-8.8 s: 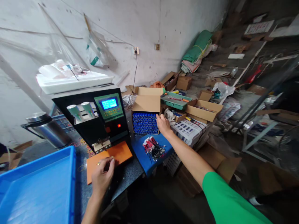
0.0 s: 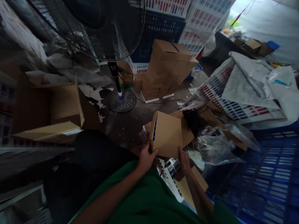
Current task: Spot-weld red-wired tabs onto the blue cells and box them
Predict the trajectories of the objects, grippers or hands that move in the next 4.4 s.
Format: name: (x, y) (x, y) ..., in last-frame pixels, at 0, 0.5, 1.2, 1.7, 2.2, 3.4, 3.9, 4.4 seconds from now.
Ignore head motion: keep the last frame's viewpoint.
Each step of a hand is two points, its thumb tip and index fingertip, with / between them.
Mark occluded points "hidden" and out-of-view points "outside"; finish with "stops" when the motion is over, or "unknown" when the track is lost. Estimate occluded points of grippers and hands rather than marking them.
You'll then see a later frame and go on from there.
cardboard box of welded blue cells: (166, 134) (166, 133) (163, 133) (166, 129) (167, 129) (176, 116) (177, 118) (165, 138)
left hand: (157, 149)/(153, 140) (154, 148)/(151, 140) (149, 144)/(147, 136) (150, 142)/(149, 140) (153, 142)/(153, 128) (171, 108)/(162, 107) (171, 113)/(162, 107) (153, 148)/(148, 133)
right hand: (180, 147)/(174, 149) (178, 149)/(173, 150) (172, 152)/(171, 147) (174, 148)/(174, 147) (175, 147)/(176, 142) (189, 113)/(186, 118) (194, 116)/(188, 117) (180, 147)/(174, 145)

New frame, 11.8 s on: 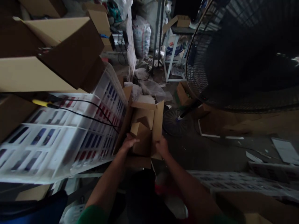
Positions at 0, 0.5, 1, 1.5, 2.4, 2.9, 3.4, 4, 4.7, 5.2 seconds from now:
cardboard box of bare blue cells: (141, 138) (139, 138) (127, 173) outside hidden hidden hidden hidden hidden hidden
left hand: (139, 141)/(132, 137) (138, 140)/(130, 136) (119, 214)/(96, 180) unknown
right hand: (157, 142)/(156, 137) (156, 143)/(157, 138) (163, 154)/(152, 146) outside unknown

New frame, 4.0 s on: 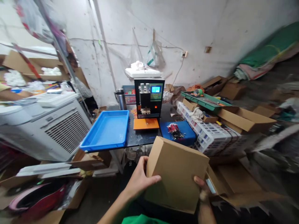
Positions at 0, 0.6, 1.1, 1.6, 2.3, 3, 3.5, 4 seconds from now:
cardboard box of bare blue cells: (177, 175) (111, 134) (105, 123) (107, 124) (110, 125) (108, 128) stops
left hand: (161, 178)/(153, 162) (97, 138)/(100, 136) (102, 122)/(100, 125) unknown
right hand: (194, 175)/(193, 164) (120, 111)/(122, 118) (119, 145)/(118, 141) (118, 149)/(115, 147) (119, 152)/(115, 147) (119, 152)/(115, 148) (118, 157)/(120, 152) (119, 152)/(116, 148)

